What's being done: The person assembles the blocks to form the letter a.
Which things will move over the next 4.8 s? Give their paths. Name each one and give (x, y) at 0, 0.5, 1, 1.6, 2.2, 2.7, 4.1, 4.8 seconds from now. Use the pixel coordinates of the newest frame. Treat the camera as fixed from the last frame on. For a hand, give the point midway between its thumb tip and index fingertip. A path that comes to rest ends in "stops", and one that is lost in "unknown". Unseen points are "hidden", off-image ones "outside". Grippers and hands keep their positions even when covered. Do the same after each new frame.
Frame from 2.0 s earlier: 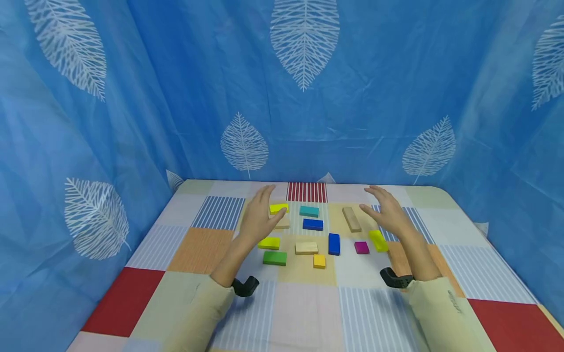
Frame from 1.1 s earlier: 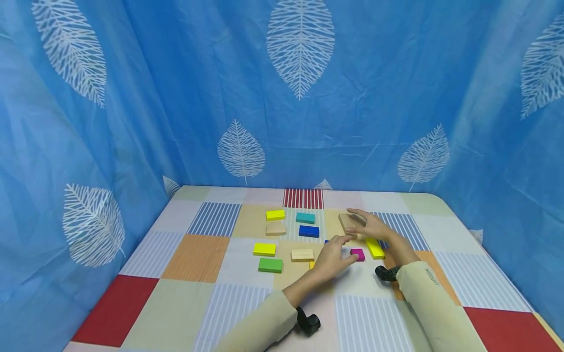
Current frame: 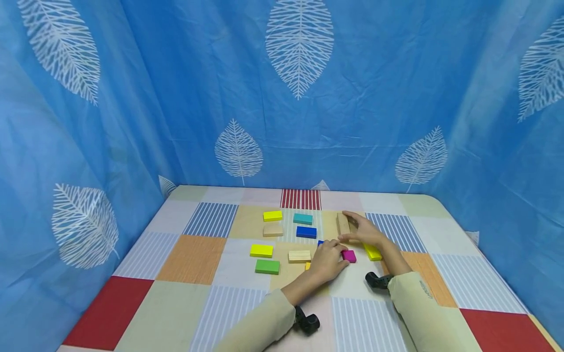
long plain wooden block: (344, 226) (336, 229) (334, 231) stops
magenta square block: (349, 256) (332, 252) stops
blue rectangular block: (320, 242) (303, 241) (301, 240) hidden hidden hidden hidden hidden
plain wooden block: (299, 256) (286, 256) stops
left hand: (350, 257) (333, 254) stops
right hand: (342, 225) (334, 228) (336, 224) (334, 228) (334, 231) (334, 232) stops

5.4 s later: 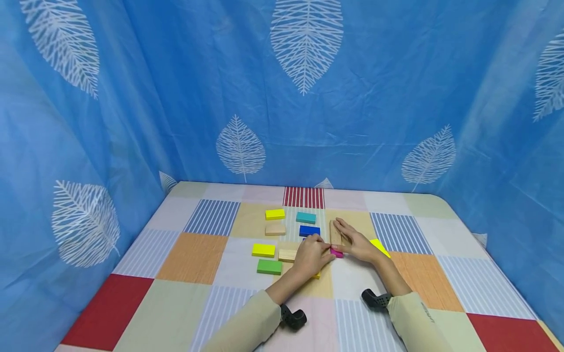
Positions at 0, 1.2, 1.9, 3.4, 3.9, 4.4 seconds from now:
blue rectangular block: hidden (311, 248) (332, 274) (337, 268) stops
left hand: (335, 251) (317, 249) (334, 273) (335, 269) stops

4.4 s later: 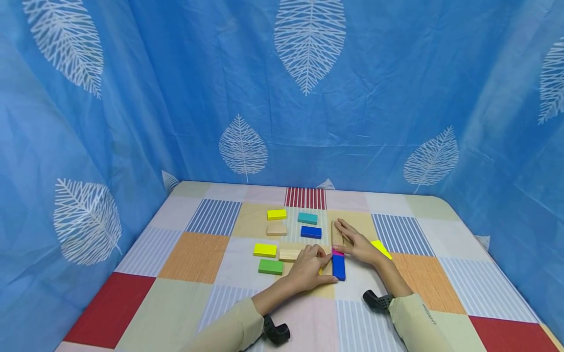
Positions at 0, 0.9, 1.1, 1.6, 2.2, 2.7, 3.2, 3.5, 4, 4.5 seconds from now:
orange-yellow square block: (320, 271) (320, 271) (320, 271) (316, 276) (325, 306) stops
blue rectangular block: (311, 232) (311, 232) (311, 232) (311, 232) (311, 232) (311, 232) (312, 233) (321, 245) stops
left hand: (338, 269) (336, 270) (331, 271) (323, 279) (334, 308) (315, 233) (314, 234) (323, 245) (323, 250) (319, 222)

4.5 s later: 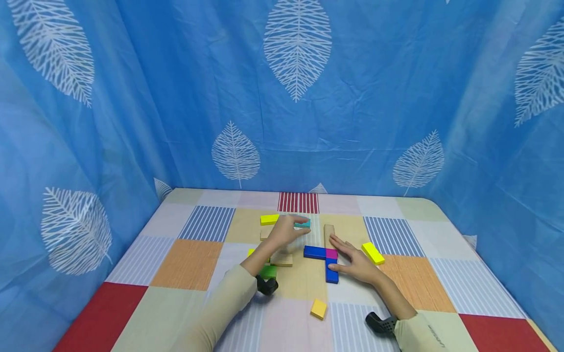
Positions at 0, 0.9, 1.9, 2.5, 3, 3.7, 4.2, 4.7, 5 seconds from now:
teal rectangular block: (302, 223) (305, 223) (315, 228) stops
yellow rectangular block: (270, 219) (270, 219) (270, 219) (270, 219) (270, 219) (272, 218) (291, 220) (294, 226) (296, 226)
left hand: (311, 226) (304, 223) (314, 228) (312, 224) (276, 214) (272, 218) (290, 221) (293, 227) (300, 226)

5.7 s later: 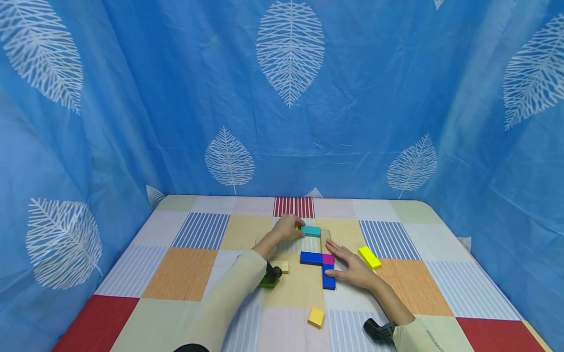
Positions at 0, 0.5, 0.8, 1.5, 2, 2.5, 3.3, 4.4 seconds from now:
plain wooden block: (264, 242) (264, 242) (264, 242) (264, 242) (264, 242) (264, 242) (272, 242) (288, 258)
left hand: (307, 231) (308, 230) (298, 232) (294, 232) (295, 224) (277, 223) (276, 242) (292, 259)

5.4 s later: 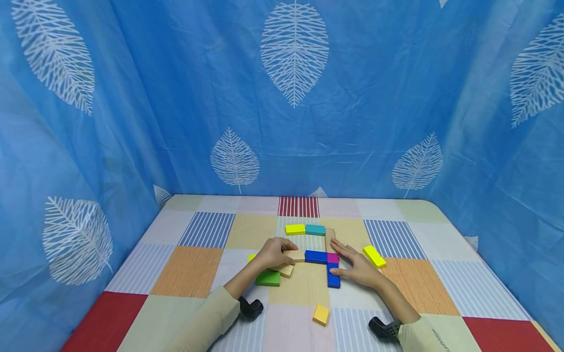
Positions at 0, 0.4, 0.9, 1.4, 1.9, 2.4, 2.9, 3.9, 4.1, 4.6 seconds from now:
plain wooden block: (285, 270) (285, 270) (282, 268) (278, 282) (270, 277) (271, 272) (270, 273) (275, 268) stops
yellow rectangular block: (251, 258) (251, 258) (264, 260) (260, 272) (252, 274) (251, 275) (251, 275) hidden hidden hidden
green rectangular block: (268, 279) (268, 279) (268, 279) (262, 292) (257, 295) stops
left hand: (299, 257) (288, 254) (281, 267) (277, 282) (269, 279) (272, 274) (273, 275) (278, 273) (279, 272) (279, 268)

